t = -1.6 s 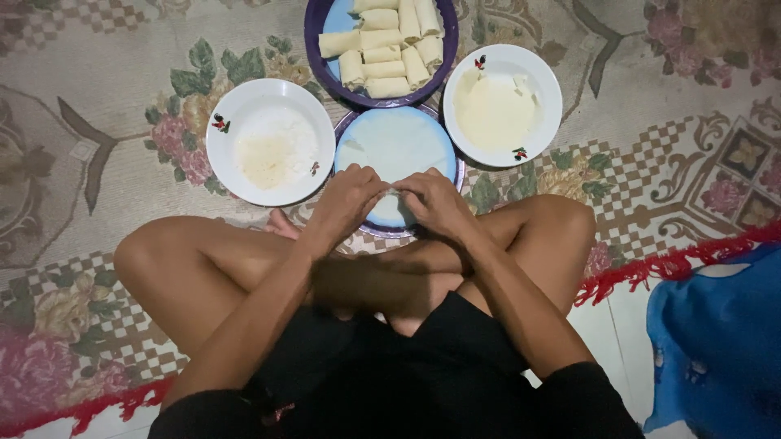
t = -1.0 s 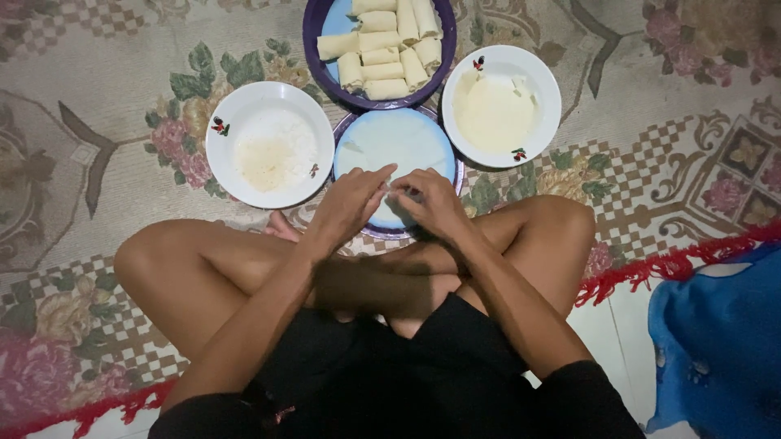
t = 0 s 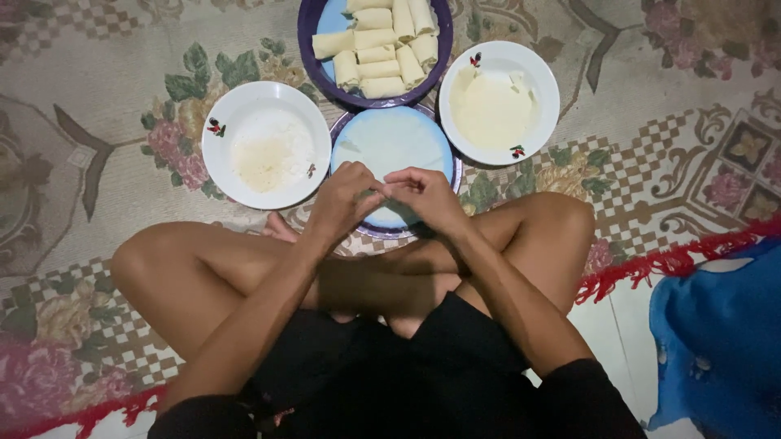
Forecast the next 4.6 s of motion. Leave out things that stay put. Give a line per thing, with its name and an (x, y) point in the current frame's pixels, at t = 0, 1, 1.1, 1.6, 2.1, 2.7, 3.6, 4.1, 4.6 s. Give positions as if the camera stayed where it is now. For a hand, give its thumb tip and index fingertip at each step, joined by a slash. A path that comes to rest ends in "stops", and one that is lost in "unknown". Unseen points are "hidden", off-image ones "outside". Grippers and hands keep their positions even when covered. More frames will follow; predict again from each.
right hand: (392, 194)/(386, 178) (405, 189)/(401, 184) (399, 191)/(399, 189) (393, 192)/(394, 188) (400, 193)/(400, 193) (400, 191)/(403, 195) (402, 189)/(409, 193) (400, 187)/(406, 195) (401, 187)/(398, 185)

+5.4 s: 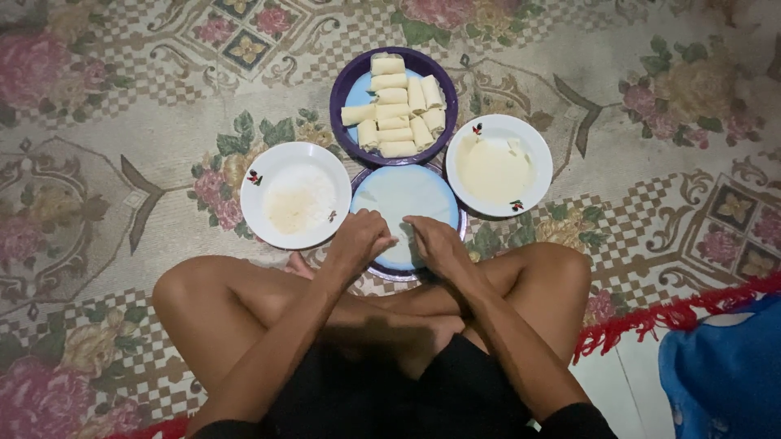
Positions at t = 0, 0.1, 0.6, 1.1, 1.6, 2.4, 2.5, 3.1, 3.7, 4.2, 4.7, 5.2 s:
pinch of pale grated filling: hidden hidden hidden hidden hidden (275, 200) (275, 200) (274, 195) (329, 209) (383, 229) stops
left hand: (395, 239)/(385, 240) (398, 234)/(382, 241) (390, 229)/(386, 240) (334, 226)/(329, 230) (257, 206)/(254, 211) (258, 203)/(261, 197) (264, 206)/(264, 198) (265, 198)/(266, 197) (319, 211)/(327, 212) (374, 230)/(373, 232) stops
right hand: (416, 233)/(405, 218) (415, 233)/(403, 223) (405, 230)/(411, 235) (364, 220)/(360, 214) (314, 201)/(307, 196) (292, 200)/(290, 198) (292, 202)/(289, 199) (284, 206)/(269, 184) (340, 215)/(335, 206) (393, 232)/(386, 232) (390, 238)/(393, 241) (394, 231)/(394, 230)

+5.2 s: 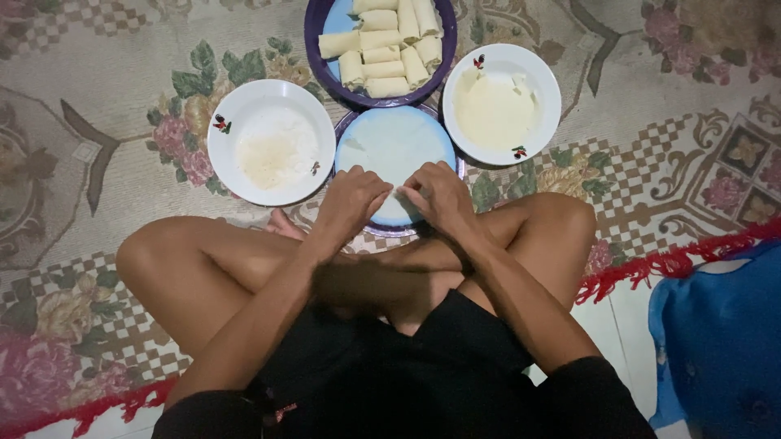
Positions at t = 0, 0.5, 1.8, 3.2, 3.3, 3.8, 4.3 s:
left hand: (386, 192)/(389, 194) (392, 191)/(396, 195) (394, 197)/(386, 200) (398, 202)/(403, 199) (396, 201)/(403, 196) (403, 202)/(387, 201) (372, 185)/(371, 178)
right hand: (406, 191)/(407, 189) (407, 194)/(400, 185) (404, 195)/(398, 181) (398, 190)/(398, 183) (406, 194)/(395, 185) (409, 190)/(412, 193) (404, 183)/(394, 170)

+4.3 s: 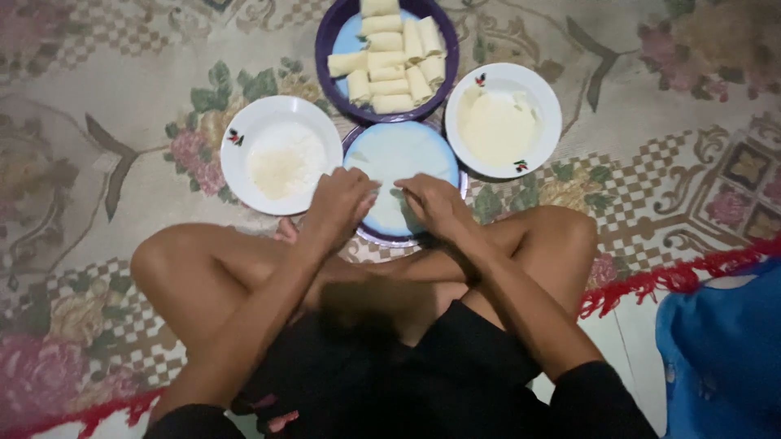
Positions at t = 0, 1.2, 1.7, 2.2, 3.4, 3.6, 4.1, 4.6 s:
pinch of pale grated filling: hidden (273, 171) (280, 169) (294, 169) (396, 200) stops
left hand: (376, 197)/(376, 190) (255, 167)/(257, 167) (257, 175)/(263, 166) (281, 176)/(287, 169) (391, 198)/(385, 199) (396, 205)/(378, 204) stops
right hand: (407, 195)/(398, 183) (292, 175)/(289, 170) (298, 175)/(301, 173) (300, 171)/(306, 172) (405, 202)/(402, 201) stops

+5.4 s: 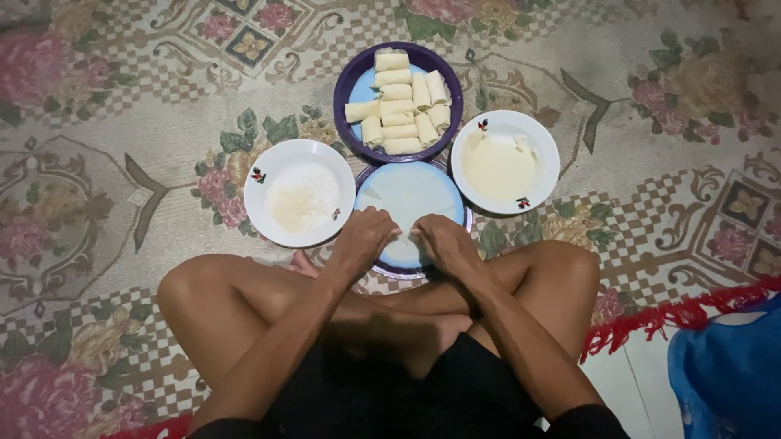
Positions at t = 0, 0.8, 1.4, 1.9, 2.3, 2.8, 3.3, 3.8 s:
left hand: (403, 231)/(392, 234) (403, 231)/(392, 233) (405, 235)/(390, 240) (398, 227)/(396, 228) (399, 234)/(395, 232) (391, 230)/(389, 231) (264, 210)/(268, 206) (269, 201)/(271, 193)
right hand: (411, 230)/(418, 233) (412, 229)/(416, 232) (414, 233)/(416, 235) (412, 226)/(414, 230) (410, 227)/(416, 226) (397, 222)/(408, 230) (331, 207)/(326, 201) (301, 207)/(296, 202)

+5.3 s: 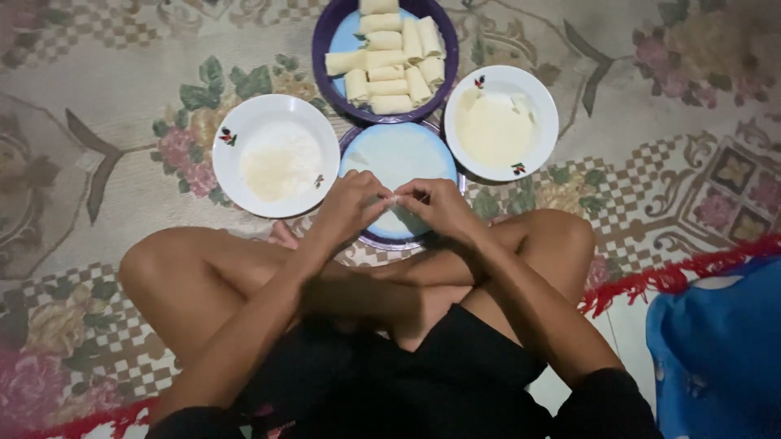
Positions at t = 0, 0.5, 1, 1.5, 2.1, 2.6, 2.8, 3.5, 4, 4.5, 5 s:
pinch of pale grated filling: (393, 199) (399, 200) (402, 205) (404, 195) (403, 194) (403, 200) (402, 206) (403, 208) (405, 209) (404, 212) (404, 205)
left hand: (388, 204)/(391, 200) (386, 206)/(389, 205) (397, 210)/(392, 210) (394, 204)/(403, 198) (392, 201)/(400, 181) (400, 202)/(394, 204) (402, 205)/(390, 206) (396, 212)/(394, 204) (395, 209)/(387, 208) stops
right hand: (402, 203)/(397, 197) (415, 207)/(409, 206) (414, 204)/(406, 199) (412, 204)/(405, 191) (413, 204)/(405, 195) (413, 203)/(410, 204) (412, 204)/(410, 206) (416, 215)/(412, 205) (421, 205)/(420, 206) (414, 207)/(417, 207) (410, 198)/(415, 205)

